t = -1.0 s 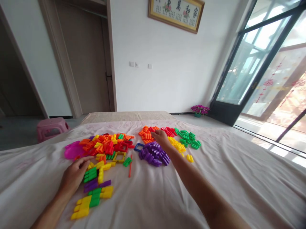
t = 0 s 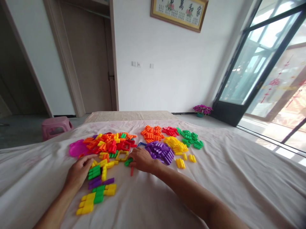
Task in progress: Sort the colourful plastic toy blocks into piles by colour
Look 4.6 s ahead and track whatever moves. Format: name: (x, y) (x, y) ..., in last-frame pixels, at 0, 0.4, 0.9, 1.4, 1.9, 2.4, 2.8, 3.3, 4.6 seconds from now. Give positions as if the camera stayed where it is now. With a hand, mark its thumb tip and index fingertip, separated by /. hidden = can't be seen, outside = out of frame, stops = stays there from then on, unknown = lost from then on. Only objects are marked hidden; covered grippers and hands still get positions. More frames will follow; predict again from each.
small green toy block: (128, 162) (163, 136) (173, 132) hidden hidden hidden hidden hidden hidden
yellow toy block: (110, 165) (110, 165) (110, 165) (110, 165) (131, 151) hidden hidden hidden hidden
yellow two-peg block: (110, 190) (110, 190) (110, 190) (110, 190) (110, 190) (110, 190) (110, 190) (118, 173) hidden
right hand: (129, 166)/(128, 160) (162, 138)/(163, 136) (172, 134)/(169, 132) (111, 170)/(107, 164) (133, 154)/(131, 151) (172, 137)/(170, 135) (121, 178)/(114, 171) (121, 174)/(120, 172) (108, 183)/(100, 174)

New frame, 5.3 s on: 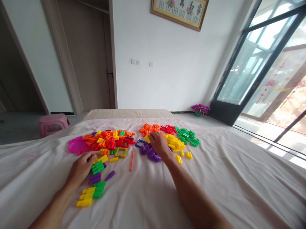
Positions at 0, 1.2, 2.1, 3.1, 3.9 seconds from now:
yellow single-peg block: (114, 160) (119, 165) hidden hidden hidden
yellow toy block: (103, 159) (109, 156) (108, 157) (113, 160) (134, 146)
green three-peg block: (98, 167) (110, 166) (112, 172) stops
left hand: (96, 155)/(99, 153) (107, 157)/(109, 151) (102, 158)/(103, 154) (108, 162)/(106, 158) (107, 157)/(105, 155)
right hand: (149, 136)/(148, 138) (118, 168)/(113, 158) (173, 134)/(171, 130) (122, 161)/(117, 158) (137, 145)/(134, 141)

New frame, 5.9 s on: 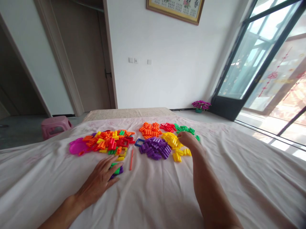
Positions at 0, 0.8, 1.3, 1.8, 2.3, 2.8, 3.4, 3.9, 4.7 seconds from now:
green three-peg block: (115, 169) (112, 160) (162, 131) (178, 130) hidden hidden hidden hidden hidden
purple three-peg block: (101, 177) (101, 177) (101, 177) (101, 177) (117, 167) (142, 143) hidden hidden hidden
left hand: (116, 176)/(123, 163) (84, 155)/(85, 152) (87, 156)/(88, 154) (88, 156)/(89, 154) stops
right hand: (181, 139)/(177, 138) (113, 163)/(114, 159) (164, 131)/(163, 131) (181, 131)/(179, 128) (115, 174)/(116, 164) (141, 145)/(142, 141) (121, 163)/(117, 159) (111, 167)/(107, 166) (135, 146)/(131, 148)

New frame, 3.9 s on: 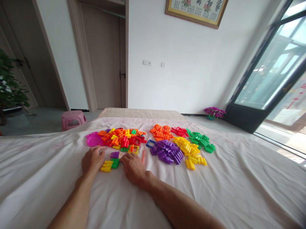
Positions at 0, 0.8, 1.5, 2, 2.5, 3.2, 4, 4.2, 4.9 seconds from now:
purple two-peg block: (115, 155) (115, 155) (120, 154) (155, 150) hidden hidden hidden hidden hidden
yellow two-peg block: hidden hidden (119, 158) (119, 158) (119, 158) (158, 138) hidden hidden hidden
green three-peg block: (115, 163) (115, 163) (115, 163) (115, 163) (115, 163) (115, 163) (115, 166) (117, 168) (128, 162)
yellow three-peg block: (107, 166) (107, 166) (107, 166) (107, 166) (107, 166) (107, 166) (107, 166) (109, 168) (117, 157)
left hand: (103, 151)/(105, 148) (103, 151)/(105, 148) (112, 152)/(109, 148) (107, 151)/(107, 148) (106, 151)/(107, 148) (107, 150)/(107, 148) (108, 164)/(107, 161) (108, 173)/(109, 165) (120, 156)/(119, 155)
right hand: (124, 164)/(120, 163) (148, 147)/(144, 148) (122, 156)/(120, 153) (161, 149)/(155, 150) (126, 162)/(119, 157) (161, 141)/(156, 135) (157, 141)/(150, 140) (130, 162)/(127, 155) (130, 165)/(129, 164)

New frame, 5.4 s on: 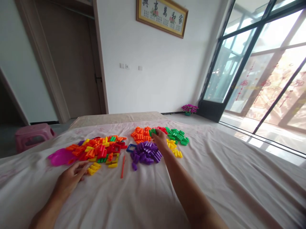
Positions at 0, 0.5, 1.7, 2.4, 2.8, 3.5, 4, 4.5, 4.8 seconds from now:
yellow three-peg block: (94, 169) (94, 169) (94, 169) (96, 168) (100, 174) (143, 138) hidden hidden hidden
orange toy block: (110, 158) (110, 158) (110, 158) (110, 158) (110, 158) (110, 158) (110, 158) (110, 157) (129, 135)
left hand: (91, 164)/(89, 163) (91, 165)/(90, 164) (90, 166)/(90, 165) (94, 167)/(94, 164) (98, 174)/(99, 164) (86, 163)/(88, 162) (80, 163)/(81, 161) stops
right hand: (153, 135)/(152, 135) (180, 137)/(177, 132) (173, 134)/(171, 134) (143, 143)/(140, 144) (97, 182)/(100, 169) (142, 141)/(143, 136) (143, 137)/(140, 134) (108, 161)/(108, 157) (126, 138)/(127, 133)

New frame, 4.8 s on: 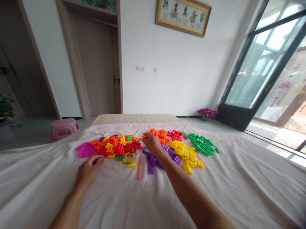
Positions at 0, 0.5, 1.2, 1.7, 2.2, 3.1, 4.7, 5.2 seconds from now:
orange toy block: (145, 137) (154, 140) hidden hidden hidden hidden hidden hidden
blue square frame: (146, 151) (146, 151) (140, 145) (123, 165) stops
yellow single-peg block: (132, 165) (132, 165) (132, 165) (132, 165) (148, 144) hidden hidden hidden
red toy block: (120, 150) (120, 150) (120, 150) (120, 150) (120, 150) (120, 150) (118, 148) (113, 154)
left hand: (102, 159)/(102, 157) (102, 159)/(103, 158) (102, 159)/(103, 158) (102, 159)/(103, 158) (102, 159)/(103, 158) (102, 159)/(102, 159) (102, 159)/(104, 157) (110, 155)/(110, 154)
right hand: (143, 139)/(144, 134) (152, 143)/(150, 143) (141, 148)/(138, 147) (133, 167)/(131, 164) (151, 145)/(149, 143) unknown

